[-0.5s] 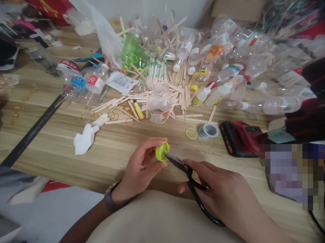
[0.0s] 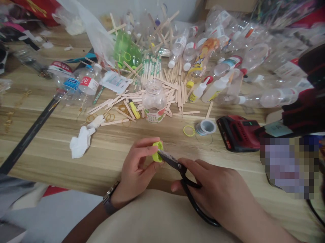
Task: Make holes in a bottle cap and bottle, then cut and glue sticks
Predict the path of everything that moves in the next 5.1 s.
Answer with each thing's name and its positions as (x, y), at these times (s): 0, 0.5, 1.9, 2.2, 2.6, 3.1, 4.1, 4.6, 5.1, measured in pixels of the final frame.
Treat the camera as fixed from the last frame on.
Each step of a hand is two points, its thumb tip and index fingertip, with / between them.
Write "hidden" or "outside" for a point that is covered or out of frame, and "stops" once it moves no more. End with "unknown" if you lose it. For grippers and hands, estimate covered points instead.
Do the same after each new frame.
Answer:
yellow-green bottle cap: (158, 152) (158, 153) (160, 158) (161, 158) (162, 159) (161, 155) (159, 156) (159, 156) (162, 157)
black scissors: (185, 175) (185, 175) (190, 180) (189, 179) (193, 177) (192, 176) (195, 171) (189, 174) (188, 175)
left hand: (159, 163)/(157, 151) (159, 164)/(156, 151) (163, 168)/(160, 147) (166, 168)/(160, 148) (157, 163)/(162, 145) (153, 157)/(161, 144) (152, 150)/(163, 148) (152, 155)/(160, 146) (157, 157)/(161, 147)
right hand: (175, 183)/(180, 165) (182, 176)/(185, 171) (180, 183)/(187, 173) (180, 182)/(192, 177) (186, 181)/(193, 172) (180, 184)/(190, 171) (185, 180)/(194, 167) (177, 182)/(188, 171) (177, 178)/(194, 178)

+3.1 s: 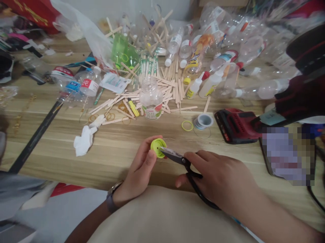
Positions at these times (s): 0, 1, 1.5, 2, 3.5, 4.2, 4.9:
left hand: (151, 150)/(159, 138) (149, 143)/(160, 142) (150, 147)/(158, 140) (155, 149)/(160, 141) (157, 149)/(161, 141) (154, 142)/(163, 142) (156, 145)/(163, 141)
right hand: (177, 173)/(187, 163) (182, 169)/(191, 158) (174, 172)/(186, 163) (175, 169)/(192, 169) (178, 171)/(194, 170) (181, 172)/(192, 163) (182, 166)/(195, 168)

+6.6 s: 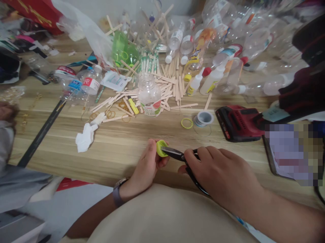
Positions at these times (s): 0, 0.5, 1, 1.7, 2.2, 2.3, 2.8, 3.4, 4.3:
yellow-green bottle cap: (162, 148) (161, 144) (161, 143) (163, 146) (163, 142) (163, 141) (163, 141) (165, 146) (166, 152)
black scissors: (186, 159) (186, 154) (185, 156) (191, 157) (188, 157) (187, 156) (186, 152) (189, 152) (189, 154)
left hand: (154, 137)/(167, 146) (153, 135)/(166, 139) (154, 136)/(166, 137) (157, 132)/(168, 143) (154, 126)/(167, 138) (154, 126)/(167, 138) (157, 127)/(166, 141) (162, 132)/(167, 146) (168, 140)/(164, 155)
right hand: (186, 161)/(196, 164) (182, 162)/(193, 156) (183, 160)/(194, 158) (188, 159)/(198, 158) (179, 166)/(194, 161) (178, 164)/(193, 160) (184, 152)/(196, 158) (185, 157)/(196, 151) (194, 152)/(193, 150)

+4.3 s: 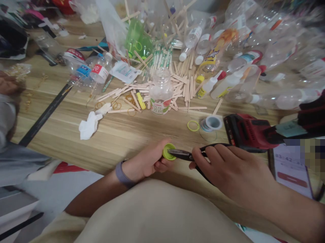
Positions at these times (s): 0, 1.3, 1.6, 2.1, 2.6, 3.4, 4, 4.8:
yellow-green bottle cap: (170, 152) (173, 145) (173, 144) (173, 144) (174, 144) (169, 144) stops
black scissors: (193, 157) (201, 163) (201, 163) (199, 157) (203, 157) (206, 166) (199, 166) (189, 161)
left hand: (173, 140)/(168, 154) (167, 140)/(172, 138) (175, 149)/(174, 134) (173, 147)/(175, 135) (172, 142)/(179, 137) (175, 153)/(171, 132) (174, 152)/(166, 139) (169, 152)/(170, 136)
right hand: (200, 156)/(198, 153) (191, 175)/(202, 163) (194, 171)/(205, 164) (203, 157)/(206, 160) (204, 164)/(210, 160) (196, 178)/(204, 168) (187, 170)/(196, 164) (187, 163)/(197, 165)

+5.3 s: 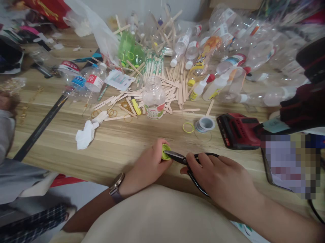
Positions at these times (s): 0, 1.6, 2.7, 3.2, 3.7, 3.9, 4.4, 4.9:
yellow-green bottle cap: (166, 152) (160, 149) hidden hidden (125, 54) (145, 158) (170, 185) (155, 158)
black scissors: (187, 162) (193, 148) stops
round wooden chopstick: hidden hidden hidden hidden outside (195, 136) (198, 144) (177, 151)
round wooden chopstick: hidden hidden hidden hidden outside (194, 135) (198, 144) (176, 152)
clear chopstick wrapper with green print: hidden hidden hidden hidden outside (214, 120) (207, 130) (183, 158)
left hand: (167, 158)/(167, 147) (166, 147)/(165, 143) (145, 70)/(143, 77) (161, 65)/(157, 65) (145, 37)/(148, 29) (166, 158)/(161, 164) (181, 170)/(175, 184) (169, 142)/(173, 146)
right hand: (187, 162)/(194, 163) (196, 134)/(195, 131) unknown

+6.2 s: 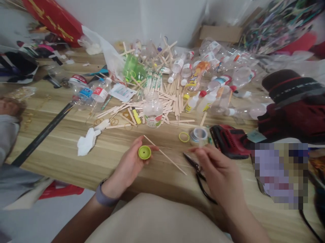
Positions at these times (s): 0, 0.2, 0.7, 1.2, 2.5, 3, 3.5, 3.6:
yellow-green bottle cap: (145, 153) (147, 152) (153, 159) (157, 155) (170, 167) (170, 178) (172, 170) (175, 170)
round wooden chopstick: (216, 161) (207, 172) (211, 188) (198, 195) (170, 165) (170, 176) (171, 170) (172, 169)
clear chopstick wrapper with green print: (208, 142) (212, 153) stops
left hand: (144, 139)/(147, 137) (148, 140)/(156, 145) (151, 141)/(164, 154) (157, 142)/(163, 143) (185, 182)/(184, 153) (190, 183)/(193, 194) (187, 170)/(184, 165) (191, 173)/(183, 159)
right hand: (192, 151)/(187, 155) (186, 163)/(181, 165) (171, 170)/(161, 167) (167, 169)/(154, 165) (177, 174)/(170, 176) (177, 182)/(168, 182) (178, 180)/(172, 188) (179, 180)/(172, 186)

